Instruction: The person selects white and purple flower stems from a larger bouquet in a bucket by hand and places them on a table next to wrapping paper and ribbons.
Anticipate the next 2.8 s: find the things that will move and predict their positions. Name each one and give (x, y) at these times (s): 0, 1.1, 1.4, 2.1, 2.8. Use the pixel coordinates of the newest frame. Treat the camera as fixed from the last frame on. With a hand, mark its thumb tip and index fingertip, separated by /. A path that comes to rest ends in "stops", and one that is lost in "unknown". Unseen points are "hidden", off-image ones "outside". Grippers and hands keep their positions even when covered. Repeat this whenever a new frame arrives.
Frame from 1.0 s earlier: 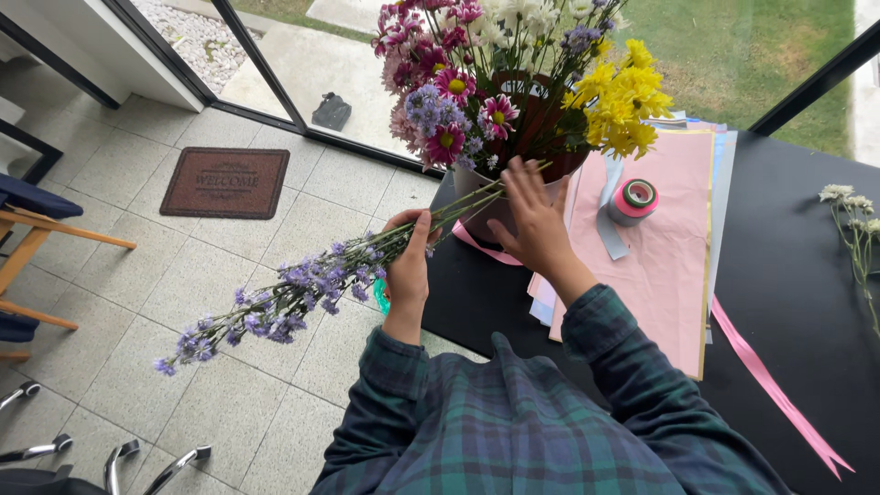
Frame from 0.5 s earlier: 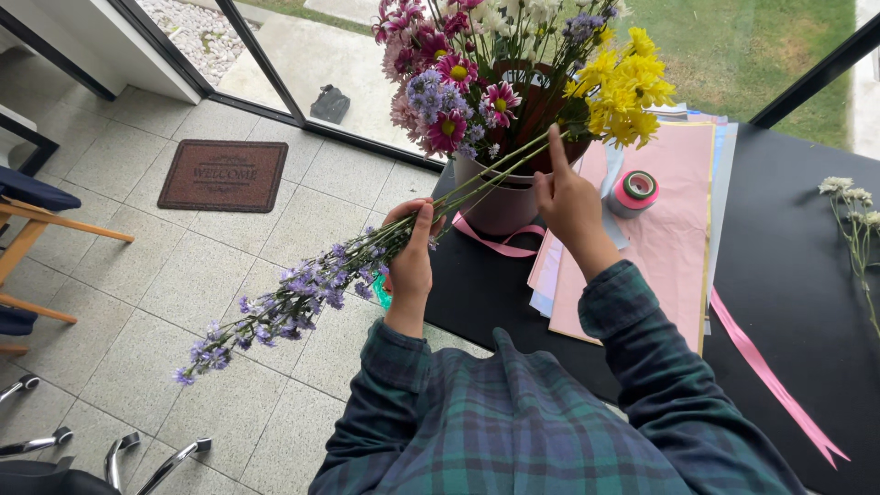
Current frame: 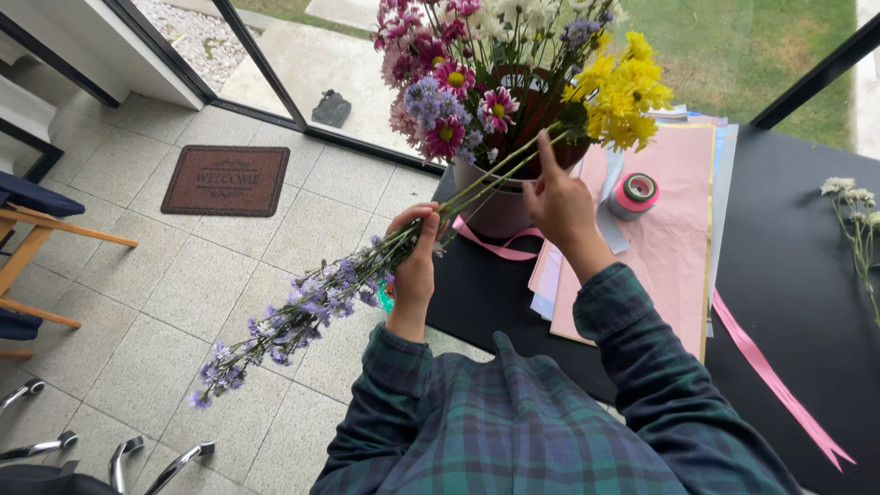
bunch of purple flower stems: (340, 282) (655, 158) (831, 186) (879, 214) (787, 216)
left hand: (430, 214)/(427, 211) (745, 252)/(720, 200) outside (866, 288)/(818, 254) (772, 320)/(760, 304)
right hand: (523, 187)/(543, 132) (697, 357)/(683, 353) (787, 400)/(778, 384) (848, 371)/(844, 362) (789, 336)/(790, 330)

